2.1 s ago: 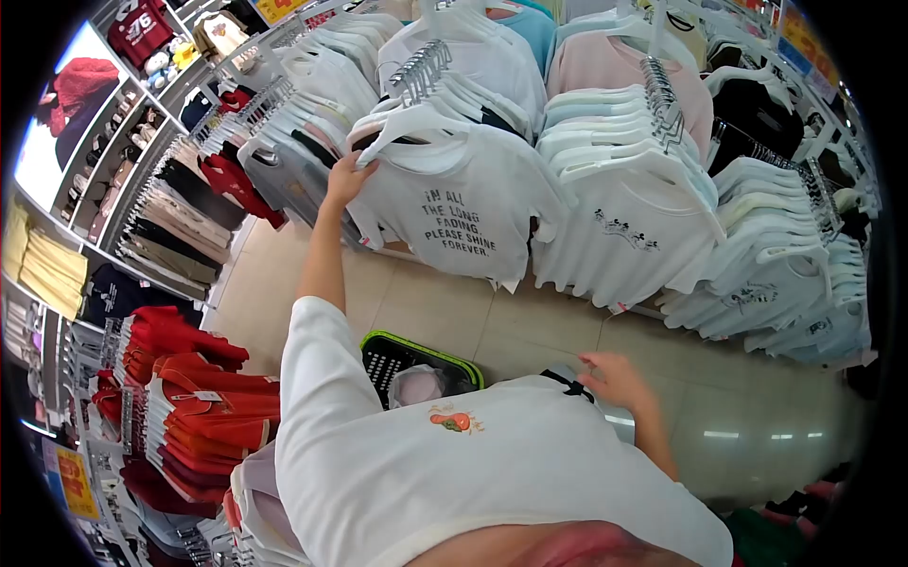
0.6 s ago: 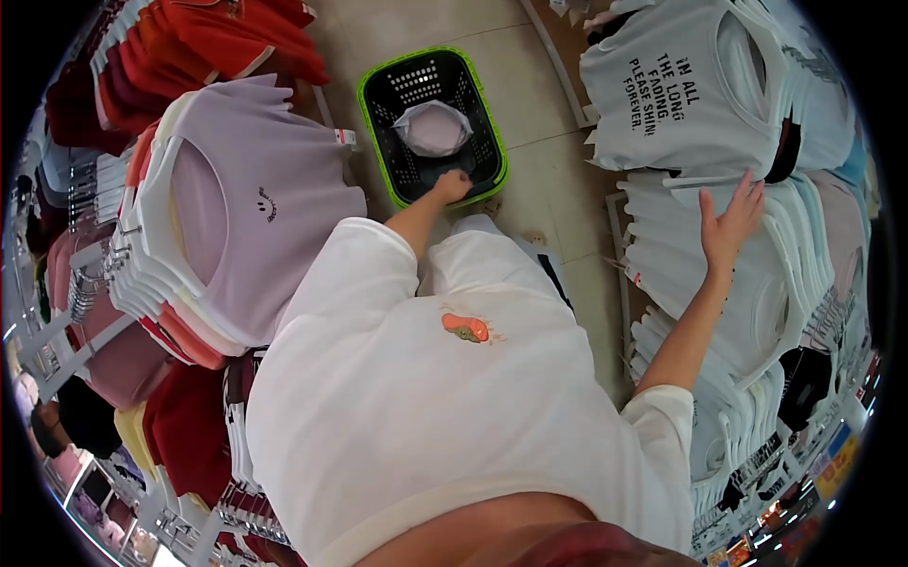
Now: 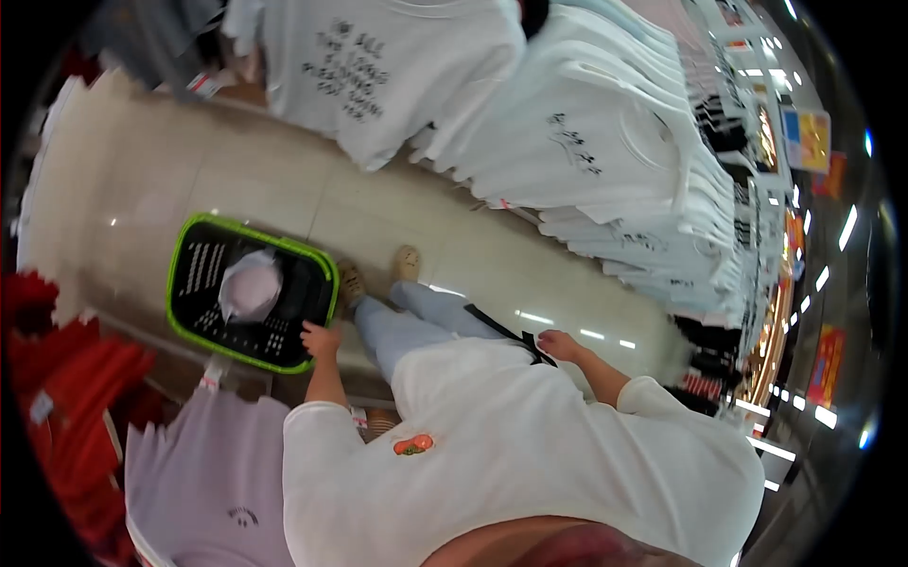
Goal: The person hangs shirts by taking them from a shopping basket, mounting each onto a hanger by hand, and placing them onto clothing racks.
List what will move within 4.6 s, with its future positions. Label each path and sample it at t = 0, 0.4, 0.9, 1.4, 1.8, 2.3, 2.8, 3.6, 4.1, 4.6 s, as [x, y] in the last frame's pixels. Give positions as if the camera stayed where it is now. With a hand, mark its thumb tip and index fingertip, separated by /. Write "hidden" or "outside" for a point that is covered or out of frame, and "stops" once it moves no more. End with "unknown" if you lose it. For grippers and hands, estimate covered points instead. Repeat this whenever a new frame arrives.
black shopping basket with green rim: [253, 293] [257, 293] [289, 294] [368, 303] [385, 310] [371, 308] stops
pink T-shirt with cartoon print: [251, 288] [257, 286] [281, 288] [368, 302] [395, 314] [395, 307] [395, 307] [369, 309] [362, 308] [386, 314]
left hand: [339, 327]/[304, 323] [324, 311]/[315, 308] [349, 314]/[345, 312] [436, 324]/[431, 321] [468, 337]/[449, 332] [523, 336]/[503, 335] [442, 309]/[431, 309] [399, 293]/[391, 293] [386, 293]/[379, 296] [383, 336]/[379, 340]
right hand: [536, 347]/[537, 337] [532, 349]/[528, 336] [571, 335]/[568, 329] [580, 321]/[574, 317] [602, 330]/[597, 325] [598, 302]/[592, 300] [593, 297]/[588, 295] [565, 334]/[560, 333] [563, 328]/[558, 326] [562, 322]/[557, 319]

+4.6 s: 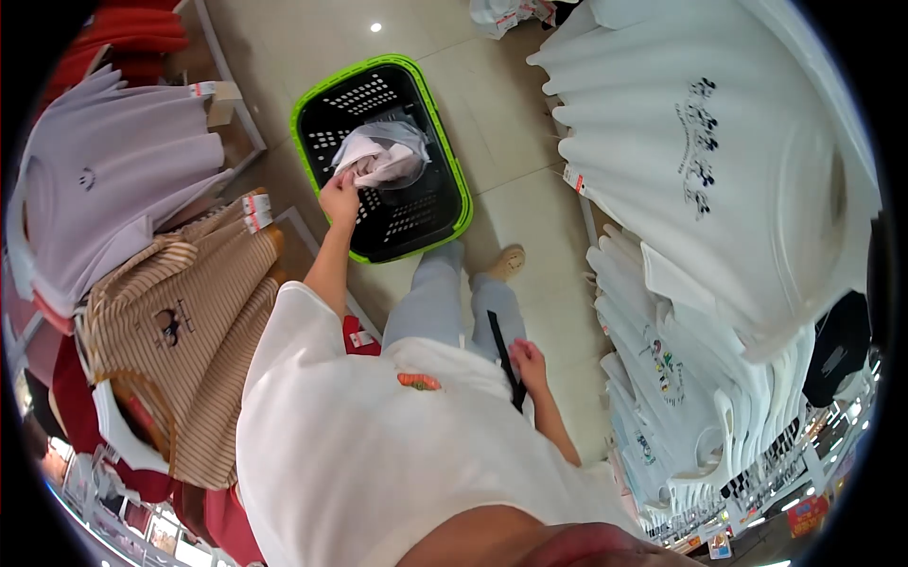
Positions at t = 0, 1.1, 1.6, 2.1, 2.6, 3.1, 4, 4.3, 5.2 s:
pink T-shirt with cartoon print: [375, 160] [466, 344] [623, 449] [629, 496] outside [508, 526] [606, 478] [600, 490] [471, 447]
left hand: [350, 172]/[346, 175] [283, 317]/[295, 322] [286, 214]/[305, 198] [488, 334]/[471, 306] [454, 526]/[495, 494] [488, 501]/[485, 486] [549, 446]/[541, 413] [522, 416]/[517, 402] [467, 441]/[449, 440]
right hand: [514, 347]/[514, 340] [564, 324]/[565, 294] [708, 470]/[740, 475] [653, 551]/[684, 542] outside [563, 527]/[569, 528] [638, 494]/[652, 473] [618, 524]/[639, 506] [488, 454]/[507, 434]

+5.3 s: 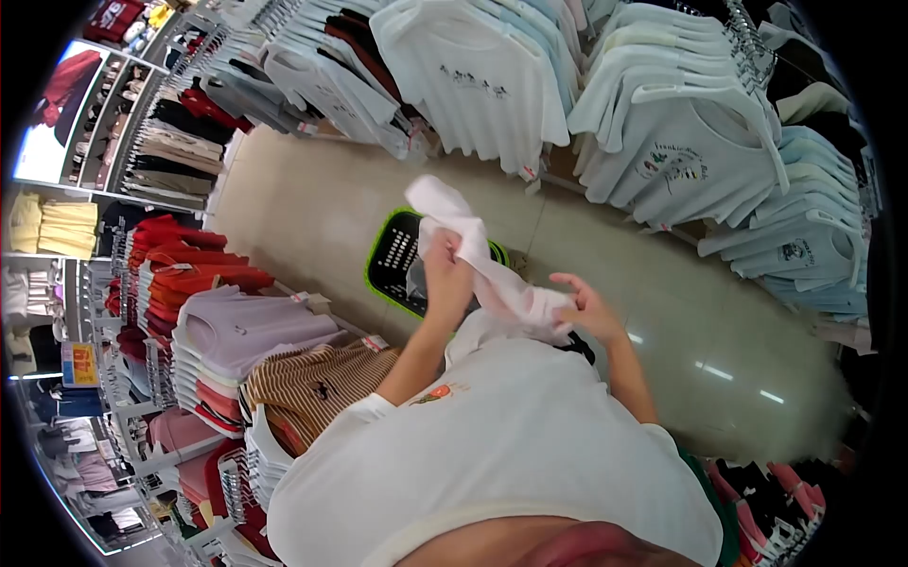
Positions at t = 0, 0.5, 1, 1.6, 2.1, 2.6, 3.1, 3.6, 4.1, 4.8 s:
pink T-shirt with cartoon print: [490, 272] [497, 205] [462, 176] [426, 169] [423, 176] [420, 187] [424, 204] [388, 173] [448, 194] [435, 191]
white plastic hanger with metal hook: hidden [440, 4] [428, 0] [422, 9] [493, 137] [479, 143] [471, 164] [483, 161] [473, 164] [501, 135]
left hand: [472, 237]/[461, 249] [422, 171]/[413, 188] [428, 155]/[417, 178] [383, 145]/[380, 158] [372, 140]/[369, 148] [380, 161]/[375, 162] [380, 180]/[371, 182] [449, 162]/[438, 163] [432, 204]/[426, 187] [361, 223]/[351, 199]
right hand: [556, 314]/[551, 282] [572, 221]/[564, 212] [510, 50]/[507, 26] [495, 70]/[503, 60] [565, 183]/[567, 168] [550, 189]/[553, 174] [546, 192]/[543, 177] [528, 200]/[525, 183] [518, 190]/[516, 180] [528, 169]/[529, 166]

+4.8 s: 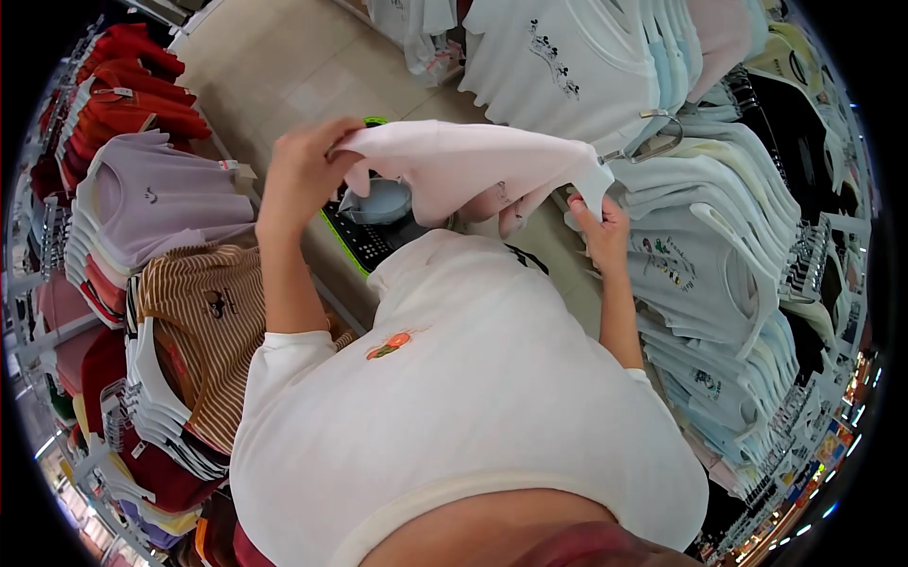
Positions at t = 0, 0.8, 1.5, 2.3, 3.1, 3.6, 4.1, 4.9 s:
pink T-shirt with cartoon print: [468, 170] [453, 208] [433, 187] [498, 195] [488, 198] [513, 188] [529, 190] [571, 74]
white plastic hanger with metal hook: [586, 170] [510, 232] [411, 134] [477, 140] [441, 146] [452, 146] [508, 152] outside
left hand: [359, 160]/[362, 123] [424, 192]/[455, 171] [345, 166]/[349, 149] [435, 160]/[433, 142] [385, 160]/[400, 141] [434, 160]/[443, 145] [459, 153]/[467, 136] [479, 163]/[474, 121]
right hand: [571, 205]/[573, 201] [499, 190]/[495, 171] [544, 192]/[545, 176] [599, 207]/[617, 190] [621, 218]/[626, 211] [604, 213]/[619, 193] [610, 211]/[622, 199] [643, 60]/[671, 69]

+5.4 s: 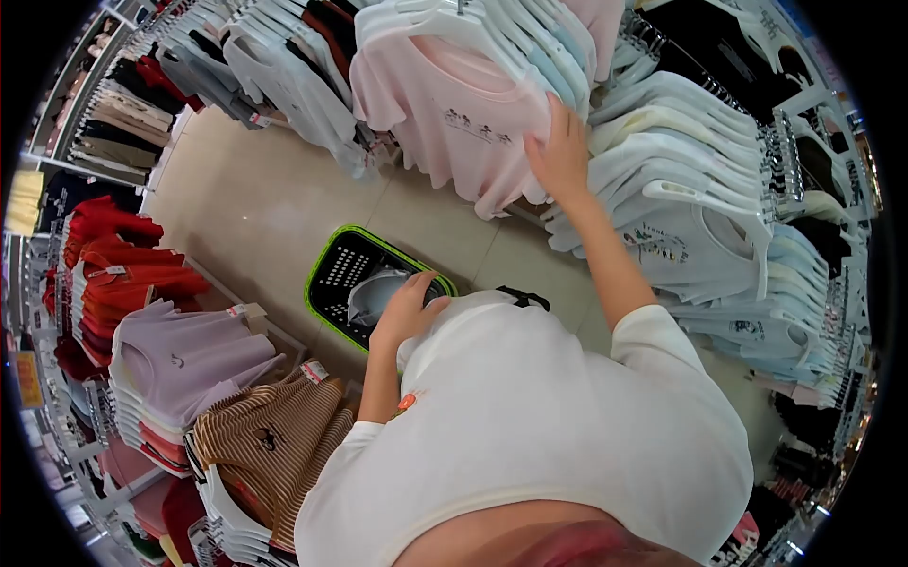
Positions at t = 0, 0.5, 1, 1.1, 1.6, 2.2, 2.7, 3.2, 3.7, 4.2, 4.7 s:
black shopping basket with green rim: [376, 291] [376, 291] [379, 286] [379, 286] [392, 298] [451, 315] [506, 358] [499, 355] stops
pink T-shirt with cartoon print: [465, 125] [490, 161] stops
white plastic hanger with metal hook: [454, 27] [474, 41] stops
light blue T-shirt with cartoon print: [375, 296] [375, 296] [375, 296] [380, 289] [391, 296] [449, 313] [507, 361] [501, 357] [488, 350] [490, 349] [561, 386]
left hand: [446, 301]/[434, 273] [470, 285]/[465, 261] [438, 310]/[431, 317] [444, 322]/[433, 325] [446, 325]/[438, 316] [503, 342]/[501, 337] [567, 380]/[558, 371] [518, 353]/[511, 350] [509, 331]/[498, 328] [509, 340]/[507, 344] [572, 411]/[568, 405]
right hand: [531, 135]/[550, 100] [576, 381]/[577, 375] [585, 385]/[585, 383] [600, 393]/[600, 391] [649, 338]/[646, 331] [654, 379]/[651, 373] [674, 423]/[672, 416] [662, 405]/[658, 399] [659, 400]/[656, 397] [658, 392]/[656, 389] [653, 391]/[651, 383]

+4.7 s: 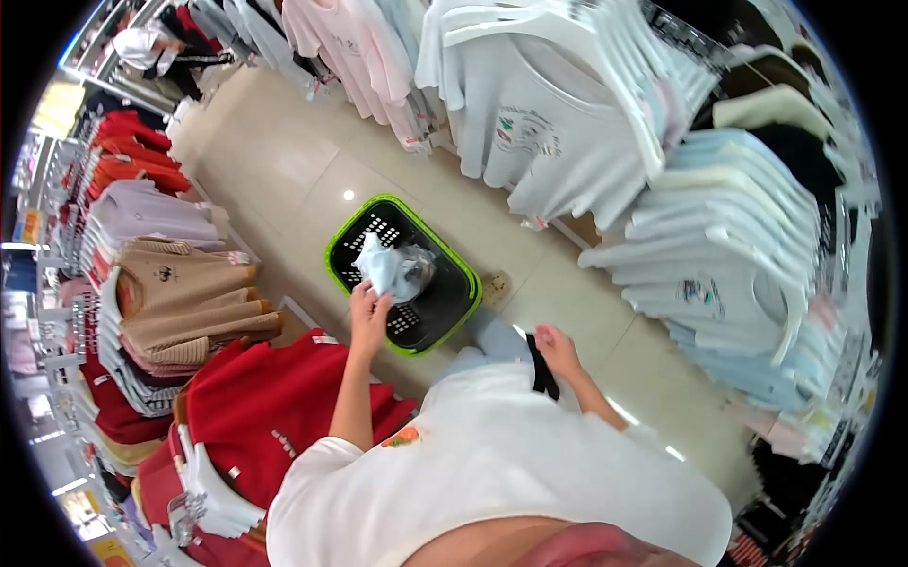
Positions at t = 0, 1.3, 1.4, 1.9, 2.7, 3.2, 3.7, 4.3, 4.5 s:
light blue T-shirt with cartoon print: [380, 265] [439, 436] [446, 419] [471, 406] [553, 312] [606, 261] [462, 222] [389, 258] [382, 257]
left hand: [384, 296]/[384, 291] [380, 448]/[406, 407] [444, 452]/[422, 409] [414, 404]/[416, 374] [497, 317]/[510, 288] [564, 316]/[549, 277] [458, 256]/[436, 217] [274, 283]/[274, 251] [280, 295]/[273, 267]
right hand: [537, 336]/[538, 327] [468, 420]/[452, 409] [456, 413]/[443, 397] [541, 369]/[552, 355] [594, 262]/[582, 261] [596, 361]/[584, 361] [533, 294]/[515, 277] [550, 269]/[545, 256] [551, 248]/[543, 245]

